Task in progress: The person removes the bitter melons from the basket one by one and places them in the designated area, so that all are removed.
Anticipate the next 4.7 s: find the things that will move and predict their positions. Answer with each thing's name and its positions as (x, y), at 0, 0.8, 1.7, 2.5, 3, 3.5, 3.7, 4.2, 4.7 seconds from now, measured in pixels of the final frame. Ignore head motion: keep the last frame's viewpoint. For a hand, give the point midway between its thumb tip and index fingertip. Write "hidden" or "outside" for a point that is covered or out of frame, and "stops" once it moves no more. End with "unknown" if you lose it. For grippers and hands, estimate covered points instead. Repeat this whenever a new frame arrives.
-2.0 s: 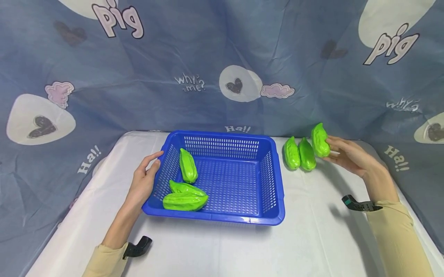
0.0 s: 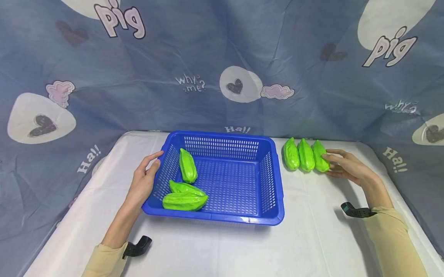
right hand: (321, 153) (321, 153) (320, 142) (293, 133) (268, 136) (236, 137) (221, 137) (198, 145) (188, 155)

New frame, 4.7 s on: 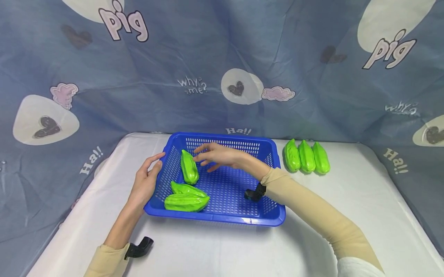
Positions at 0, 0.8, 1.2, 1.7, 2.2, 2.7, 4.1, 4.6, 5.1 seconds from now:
green bitter melon: (189, 167) (189, 167) (189, 168) (189, 167) (189, 167) (190, 166) (209, 150) (233, 141) (257, 138)
right hand: (189, 156) (186, 162) (184, 163) (181, 167) (181, 169) (183, 163) (206, 144) (232, 136) (256, 133)

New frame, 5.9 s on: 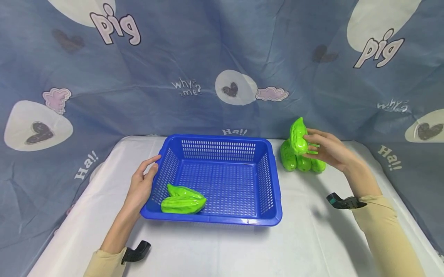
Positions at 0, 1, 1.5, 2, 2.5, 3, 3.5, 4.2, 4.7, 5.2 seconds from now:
green bitter melon: (299, 136) (334, 144) (335, 152) (332, 155) stops
right hand: (300, 134) (336, 141) (332, 150) (331, 151) (330, 151) (331, 151) (336, 144) (315, 128) (284, 130) (245, 135)

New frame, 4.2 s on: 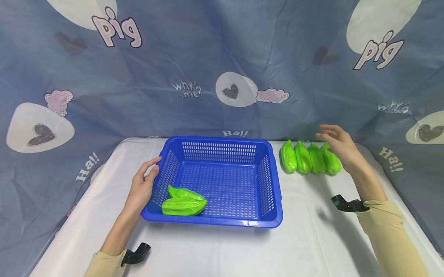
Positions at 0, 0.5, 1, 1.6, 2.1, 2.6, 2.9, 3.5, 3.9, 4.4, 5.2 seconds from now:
green bitter melon: (184, 207) (184, 207) (184, 207) (184, 207) (184, 207) (184, 207) (184, 207) (184, 207) (183, 206) (184, 205) (196, 183)
right hand: (315, 129) (284, 131) (245, 137) (213, 153) (195, 168) (182, 183) (177, 189) (173, 195) (173, 204) (174, 198) (190, 175)

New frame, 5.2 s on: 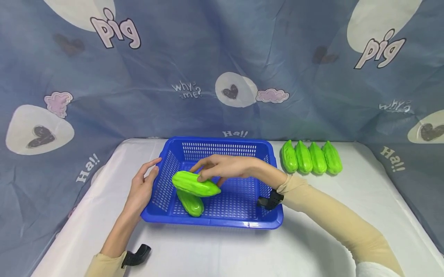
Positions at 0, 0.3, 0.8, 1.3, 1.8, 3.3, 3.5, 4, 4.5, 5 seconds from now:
green bitter melon: (196, 184) (209, 169) (234, 158) (262, 150) (288, 143) (347, 147) (348, 150) (345, 156) (344, 159) (343, 159)
right hand: (190, 176) (206, 160) (234, 149) (264, 143) (291, 137) (351, 140) (349, 142) (348, 149) (347, 151) (346, 153)

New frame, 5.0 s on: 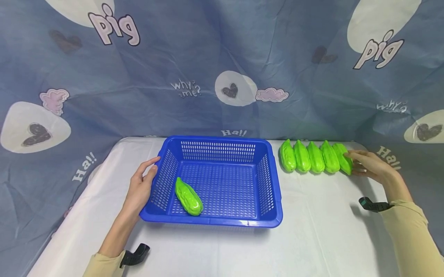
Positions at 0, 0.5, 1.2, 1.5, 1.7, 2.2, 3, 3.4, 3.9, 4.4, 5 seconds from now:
right hand: (344, 152) (344, 152) (342, 139) (324, 131) (311, 129) (278, 131) (231, 143) (211, 149) (192, 156) (187, 165) (184, 177)

